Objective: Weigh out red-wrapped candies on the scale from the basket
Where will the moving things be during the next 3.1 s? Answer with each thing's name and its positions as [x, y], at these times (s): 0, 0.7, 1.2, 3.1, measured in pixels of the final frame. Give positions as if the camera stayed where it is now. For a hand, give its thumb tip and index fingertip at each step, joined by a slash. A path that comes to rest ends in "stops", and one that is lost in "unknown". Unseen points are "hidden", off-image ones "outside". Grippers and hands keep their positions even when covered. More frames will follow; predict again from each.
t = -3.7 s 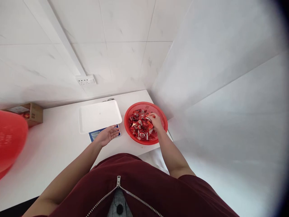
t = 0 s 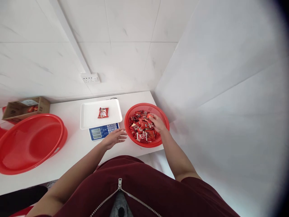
small orange-red wrapped candy: [151, 117] [113, 122] [110, 116] [110, 116]
left hand: [125, 130]/[126, 130] [96, 118]/[91, 116] [103, 127]/[102, 124] [118, 123]/[119, 121]
right hand: [148, 117]/[148, 115] [110, 116]/[112, 113] [143, 114]/[145, 110] unknown

